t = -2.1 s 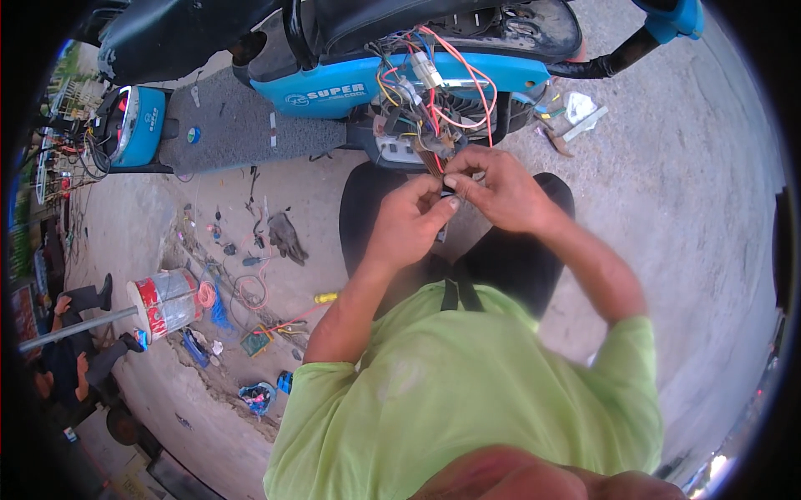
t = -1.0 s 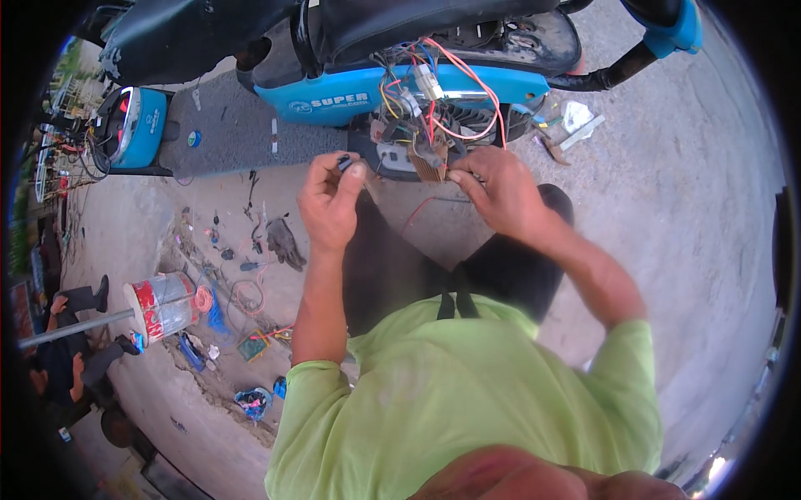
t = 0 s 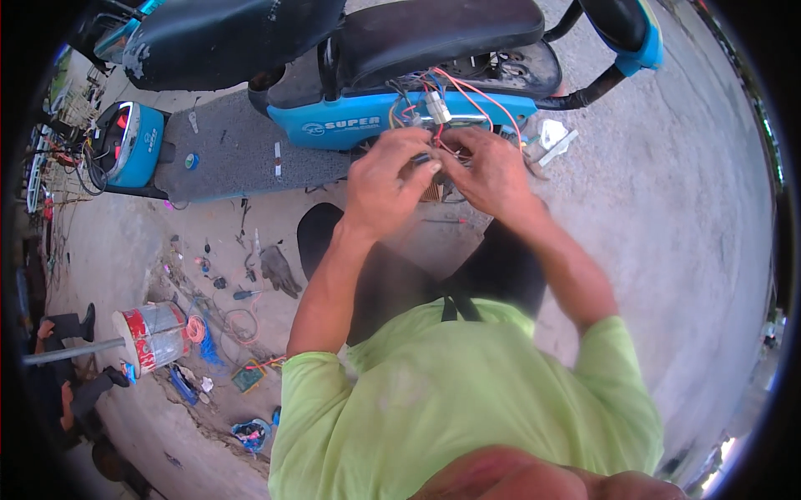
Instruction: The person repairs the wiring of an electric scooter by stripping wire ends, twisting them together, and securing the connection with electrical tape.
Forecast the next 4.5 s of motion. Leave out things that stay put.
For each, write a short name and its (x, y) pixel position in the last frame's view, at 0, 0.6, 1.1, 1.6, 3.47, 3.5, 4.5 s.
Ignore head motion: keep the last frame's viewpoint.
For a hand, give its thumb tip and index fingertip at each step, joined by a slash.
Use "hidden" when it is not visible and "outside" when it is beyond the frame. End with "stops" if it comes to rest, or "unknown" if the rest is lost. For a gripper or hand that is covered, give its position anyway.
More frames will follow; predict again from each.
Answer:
scooter wire bundle with connectors: (438, 120) (441, 115) (453, 107) (438, 111) (463, 119) (451, 115) (447, 122)
gold finned converter box: (433, 191) (464, 181) (464, 196) hidden hidden hidden hidden
left hand: (428, 165)/(427, 149) (426, 169)/(425, 152) (452, 175)/(445, 156) (434, 180)/(423, 159) (451, 186)/(439, 168) (451, 183)/(438, 167) (442, 199)/(433, 184)
right hand: (440, 152)/(446, 142) (461, 128)/(463, 131) (470, 116)/(473, 129) (466, 121)/(469, 136) (461, 166)/(457, 165) (462, 164)/(457, 164) (454, 160)/(449, 152)

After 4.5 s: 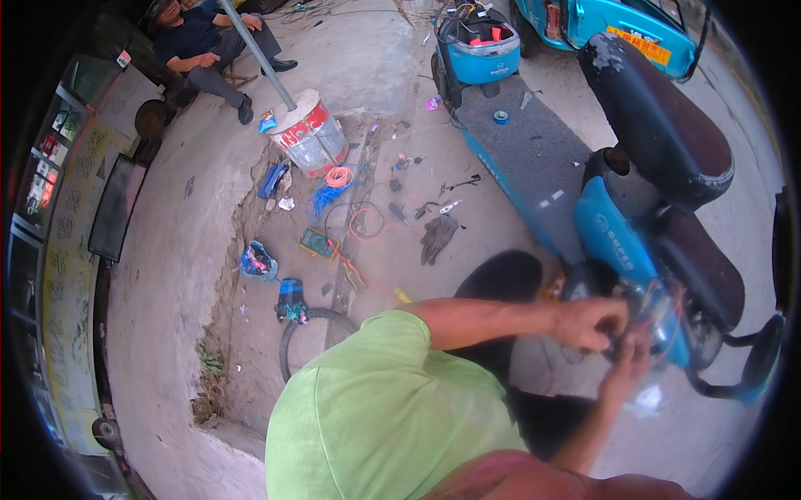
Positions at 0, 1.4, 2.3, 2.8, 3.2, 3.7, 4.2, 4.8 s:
gold finned converter box: hidden (593, 340) (604, 348) (605, 357) (605, 364) (600, 359) (597, 361) hidden
left hand: (603, 346)/(610, 333) (602, 328)/(604, 328) (643, 321)/(645, 322) (625, 302)/(627, 298) (628, 300)/(628, 296) (629, 311)/(626, 306) (631, 313)/(626, 312) (647, 318)/(632, 314)

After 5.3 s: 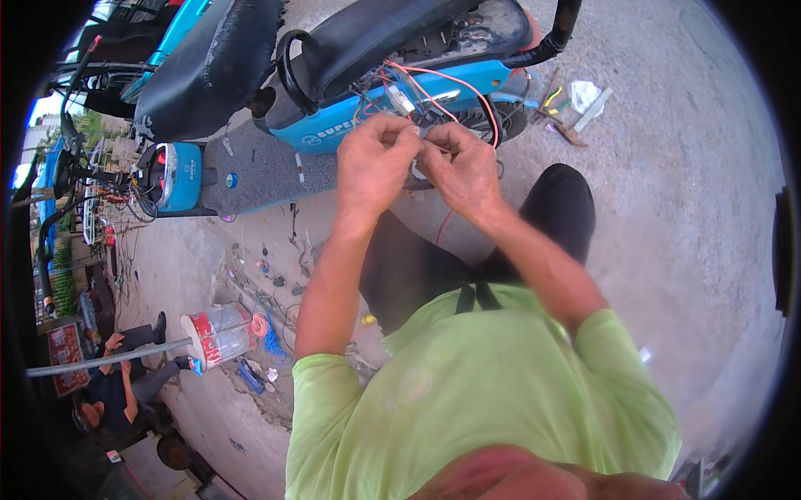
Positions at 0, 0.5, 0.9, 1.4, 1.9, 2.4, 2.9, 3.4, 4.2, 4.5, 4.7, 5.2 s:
black electrical tape: (422, 132) (424, 128) (426, 125) (428, 120) (439, 117) hidden hidden hidden hidden (393, 137) (404, 134) (383, 146)
scooter wire bundle with connectors: (411, 106) (416, 103) (413, 97) (413, 110) (420, 104) (426, 101) (429, 93) (420, 96) (417, 100) (393, 110) (412, 110) (404, 115)
gold finned converter box: hidden hidden hidden (449, 184) (454, 188) (457, 184) (460, 188) (456, 189) (457, 186) (432, 196) (445, 188) (438, 183)
left hand: (413, 131)/(410, 127) (410, 124)/(408, 119) (421, 126)/(415, 120) (413, 146)/(409, 136) (421, 143)/(415, 129) (426, 139)/(419, 138) (426, 136)/(421, 121) (428, 134)/(418, 125) (426, 141)/(419, 129) (402, 148)/(397, 123) (402, 149)/(400, 127) (383, 158)/(380, 138)
right hand: (424, 148)/(424, 143) (418, 146)/(423, 139) (423, 142)/(432, 120) (436, 133)/(438, 129) (445, 123)/(447, 127) (458, 115)/(457, 117) (458, 107)/(448, 111) (450, 106)/(446, 113) (447, 116)/(450, 118) (424, 128)/(425, 137) (430, 134)/(431, 138) (419, 142)/(421, 136)

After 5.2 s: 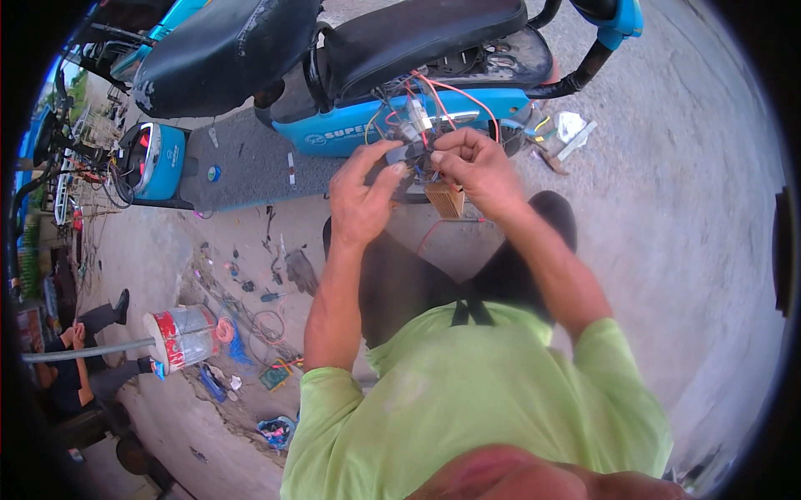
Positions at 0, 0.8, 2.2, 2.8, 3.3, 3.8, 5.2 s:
black electrical tape: (398, 155) (443, 153) (433, 151) hidden hidden (429, 146) (423, 146)
gold finned converter box: (446, 199) hidden (447, 209) (454, 210) (452, 209) (454, 209) (456, 216)
left hand: (396, 168)/(395, 147) (445, 158)/(442, 138) (426, 164)/(427, 149) (433, 163)/(430, 152) (437, 162)/(431, 158) (432, 158)/(426, 143) (429, 159)/(417, 157)
right hand: (433, 156)/(434, 151) (430, 160)/(430, 161) (438, 155)/(448, 145) (437, 143)/(449, 148) (440, 141)/(452, 144) (446, 140)/(448, 144) (442, 152)/(437, 149)

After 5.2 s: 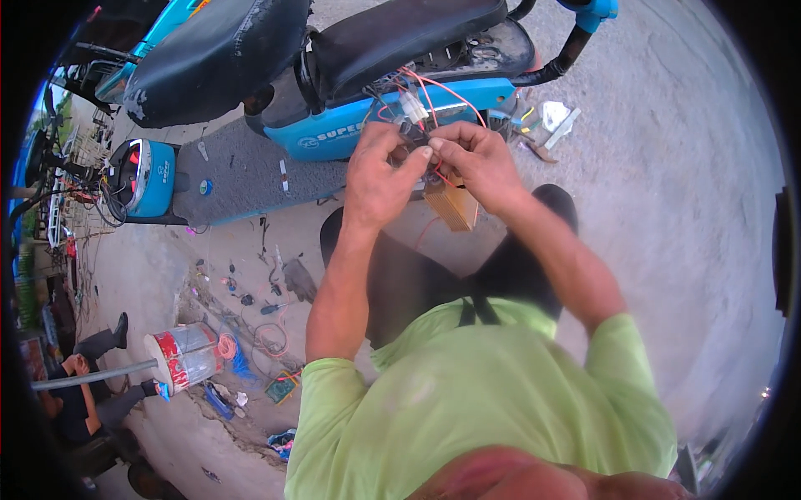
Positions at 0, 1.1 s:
gold finned converter box: (452, 206) (442, 190)
left hand: (421, 153)/(410, 151) (387, 159)/(388, 178)

